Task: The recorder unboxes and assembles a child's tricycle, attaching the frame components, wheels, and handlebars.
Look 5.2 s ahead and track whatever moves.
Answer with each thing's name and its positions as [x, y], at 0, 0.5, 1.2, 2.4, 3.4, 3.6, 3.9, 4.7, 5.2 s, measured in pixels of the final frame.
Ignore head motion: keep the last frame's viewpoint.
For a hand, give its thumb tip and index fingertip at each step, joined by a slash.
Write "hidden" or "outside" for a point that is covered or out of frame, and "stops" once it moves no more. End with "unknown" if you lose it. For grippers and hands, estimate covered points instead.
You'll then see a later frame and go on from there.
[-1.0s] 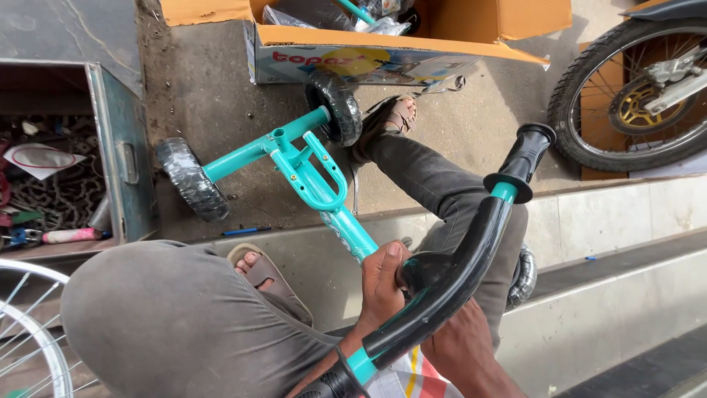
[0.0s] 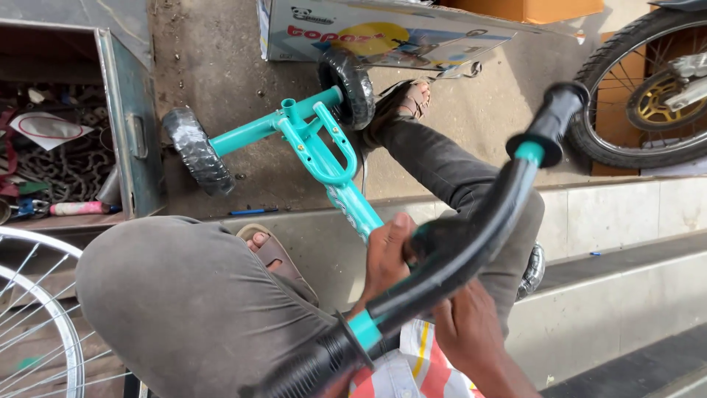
teal tricycle frame with black handlebar: [370, 227] [364, 212] [377, 207] [368, 190] [323, 168] [329, 151] [311, 148] [350, 148] [339, 149]
left hand: [398, 217]/[408, 253] [373, 195]/[402, 193] [331, 217]/[405, 172] [372, 210]/[411, 214] [321, 110]/[333, 112] [315, 62]/[347, 77] [255, 34]/[325, 54] [355, 102]/[343, 77] [341, 102]/[350, 90]
right hand: [435, 293]/[435, 285] [396, 251]/[432, 224] [384, 217]/[420, 221] [426, 240]/[426, 244] [368, 257]/[374, 214] [369, 246]/[375, 218] [344, 280]/[367, 254] [387, 176]/[371, 174] [364, 173]/[368, 133]

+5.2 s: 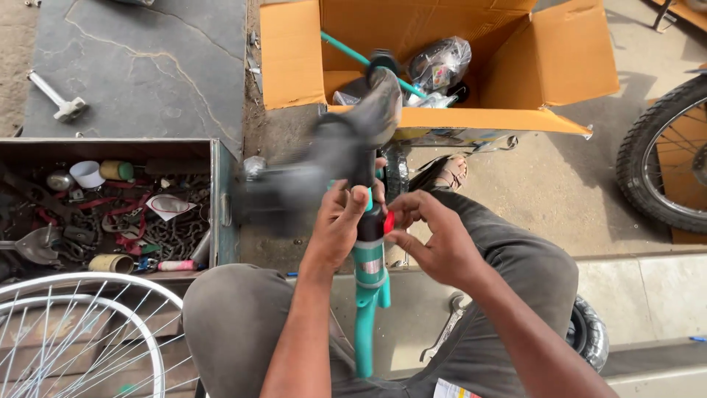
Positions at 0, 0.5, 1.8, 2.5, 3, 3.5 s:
teal tricycle frame with black handlebar: [368, 221] [388, 217] [385, 211] [404, 221] [394, 232] [398, 196]
left hand: [366, 188]/[376, 176] [374, 185]/[406, 197] [433, 204]/[437, 202] [401, 192]/[422, 207] [395, 195]/[403, 206] [398, 119]/[390, 122]
right hand: [388, 239]/[390, 207] [396, 230]/[416, 190] [447, 230]/[464, 234] [427, 271]/[427, 250] [397, 282]/[394, 267] [454, 292]/[463, 278]

